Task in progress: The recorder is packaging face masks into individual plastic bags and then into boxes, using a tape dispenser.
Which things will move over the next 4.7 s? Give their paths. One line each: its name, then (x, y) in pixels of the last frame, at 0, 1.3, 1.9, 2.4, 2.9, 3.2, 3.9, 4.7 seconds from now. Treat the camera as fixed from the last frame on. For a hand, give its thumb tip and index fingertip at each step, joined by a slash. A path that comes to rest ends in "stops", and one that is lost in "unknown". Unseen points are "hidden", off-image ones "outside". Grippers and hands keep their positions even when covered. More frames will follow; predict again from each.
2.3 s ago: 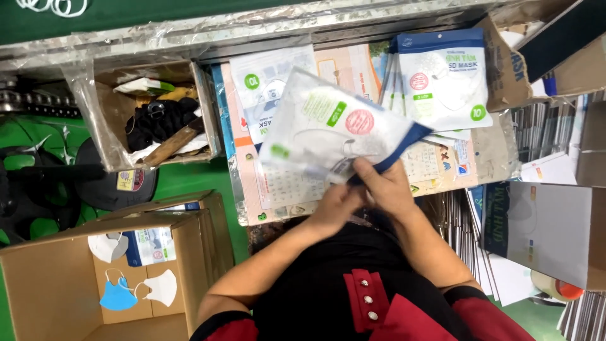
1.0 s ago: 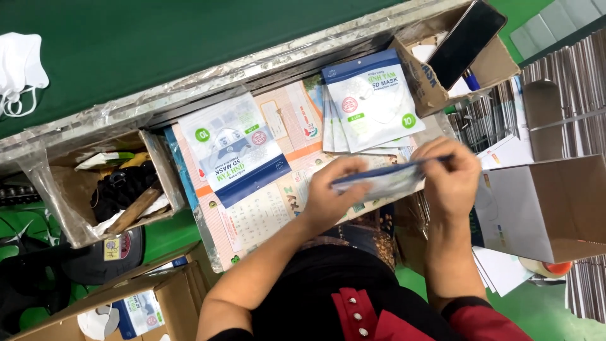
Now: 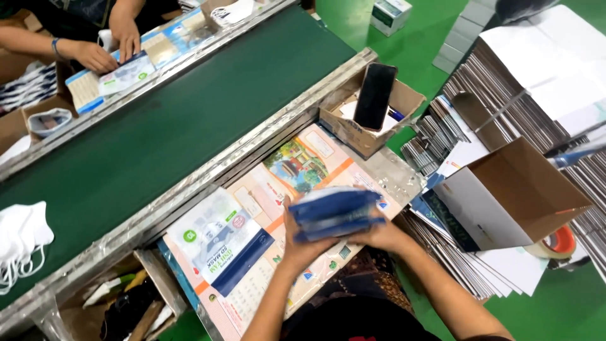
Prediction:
stack of filled mask pouches: (334, 210) hidden hidden hidden hidden hidden hidden (465, 213)
bunch of white masks: (19, 237) (19, 237) (19, 237) (19, 237) (22, 187) (52, 175) (281, 213) (276, 211)
left hand: (344, 240)/(298, 190) (344, 264)/(319, 229) (380, 327)/(378, 311) (317, 251)/(318, 236) (109, 189)/(78, 172) (110, 179)/(106, 173) (287, 219)/(268, 190) (295, 229)/(282, 211)
right hand: (343, 242)/(344, 192) (507, 230)/(505, 221) (476, 175)/(485, 165) (340, 238)/(338, 228) (286, 243)/(283, 233) (279, 244)/(275, 234) (310, 225)/(304, 212) (304, 230)/(302, 205)

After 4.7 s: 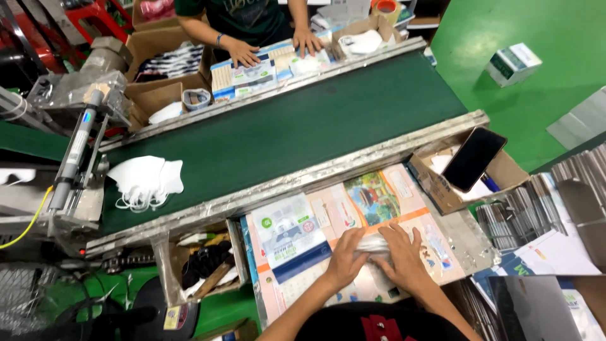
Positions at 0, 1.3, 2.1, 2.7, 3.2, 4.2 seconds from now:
bunch of white masks: (375, 245) (400, 229) (384, 262) (414, 270) (410, 287) hidden
blue-topped plastic mask pouch: (292, 238) (290, 236) (329, 235) (375, 218) (353, 230) (384, 237)
left hand: (367, 254)/(360, 232) (287, 277)/(292, 256) (342, 247)/(337, 248) (337, 246)/(334, 234) (357, 258)/(340, 226) (389, 287)/(370, 250)
right hand: (375, 258)/(380, 233) (404, 234)/(397, 226) (364, 245)/(356, 239) (397, 241)/(392, 231) (381, 250)/(379, 233) (401, 251)/(388, 238)

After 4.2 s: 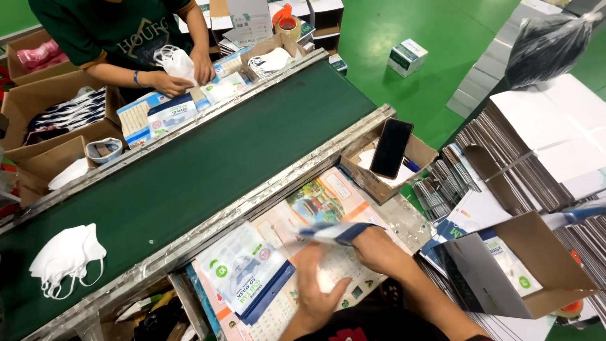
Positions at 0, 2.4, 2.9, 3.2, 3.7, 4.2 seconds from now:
blue-topped plastic mask pouch: (336, 233) hidden hidden (340, 245) (326, 198) (326, 198)
bunch of white masks: (66, 255) (66, 255) (66, 255) (66, 255) (66, 255) (113, 186)

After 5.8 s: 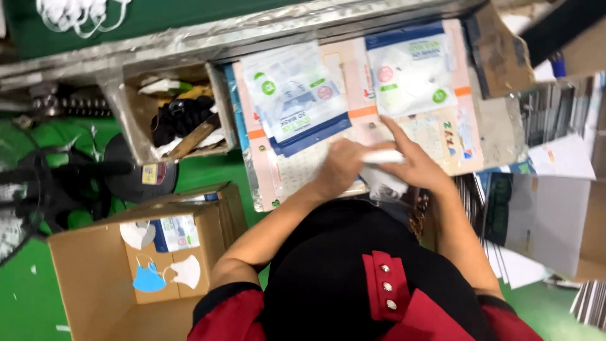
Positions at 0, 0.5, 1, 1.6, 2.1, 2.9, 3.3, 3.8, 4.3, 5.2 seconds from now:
bunch of white masks: (383, 165) (409, 128) (388, 136) (385, 133) (368, 99) hidden hidden hidden hidden hidden
blue-topped plastic mask pouch: (298, 99) (293, 97) (332, 103) (376, 84) (372, 82) (387, 140) (385, 152) (379, 162) (413, 71) (446, 64)
left hand: (365, 158)/(367, 147) (297, 146)/(292, 136) (343, 122)/(338, 128) (354, 140)/(344, 124) (376, 132)/(372, 111) (350, 141)/(351, 135) (352, 152)/(356, 147) (359, 159)/(360, 157) (320, 134)/(305, 108) (313, 144)/(287, 117)
right hand: (379, 164)/(379, 125) (418, 111)/(418, 97) (386, 122)/(382, 111) (404, 117)/(420, 89) (389, 136)/(387, 120) (407, 154)/(416, 136) (431, 155)/(425, 149) (409, 162)/(409, 163) (436, 67)/(454, 55) (368, 64)/(371, 63)

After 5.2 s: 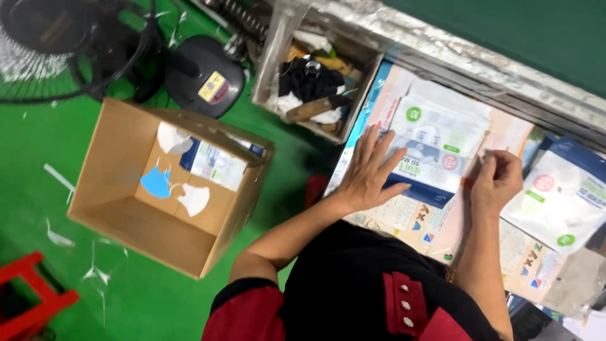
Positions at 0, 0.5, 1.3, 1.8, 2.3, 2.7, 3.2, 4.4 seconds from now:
bunch of white masks: outside outside outside outside outside outside (529, 234) (498, 281)
blue-topped plastic mask pouch: (434, 152) (434, 152) (434, 152) (434, 152) (434, 152) (434, 152) (434, 152) (458, 157)
left hand: (407, 188)/(404, 151) (403, 190)/(400, 156) (412, 205)/(415, 167) (401, 188)/(412, 163) outside outside (501, 255)/(538, 220) (433, 193)/(450, 187)
right hand: (489, 155)/(492, 155) (492, 165)/(495, 161) (486, 167)/(490, 163) (480, 158)/(482, 152) (489, 159)/(494, 152) (495, 163)/(500, 154) (496, 236)/(500, 220) (494, 266)/(495, 243)

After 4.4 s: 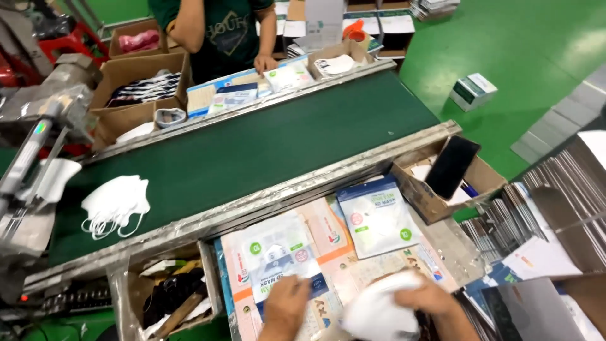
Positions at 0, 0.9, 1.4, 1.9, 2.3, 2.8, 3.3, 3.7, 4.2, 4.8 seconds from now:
bunch of white masks: (381, 308) (336, 288) (383, 278) (348, 267) hidden hidden hidden hidden hidden hidden
blue-topped plastic mask pouch: (280, 265) (296, 248) (347, 230) (338, 231) (341, 234) (370, 231) (355, 274) (354, 295) (372, 248) (382, 214)
left hand: (306, 294)/(307, 280) (305, 274)/(304, 258) (356, 284)/(353, 275) (336, 258)/(334, 246) (358, 264)/(351, 246) (386, 298)/(377, 278) (328, 282)/(325, 274) (338, 306)/(338, 299) (328, 296)/(314, 273) (320, 301)/(313, 273)
right hand: (380, 296)/(365, 281) (345, 271)/(338, 258) (376, 253)/(373, 237) (363, 266)/(357, 258) (362, 263)/(361, 255) (384, 257)/(374, 245) (401, 263)/(408, 243) (401, 283)/(395, 287) (397, 251)/(397, 234) (337, 262)/(332, 237)

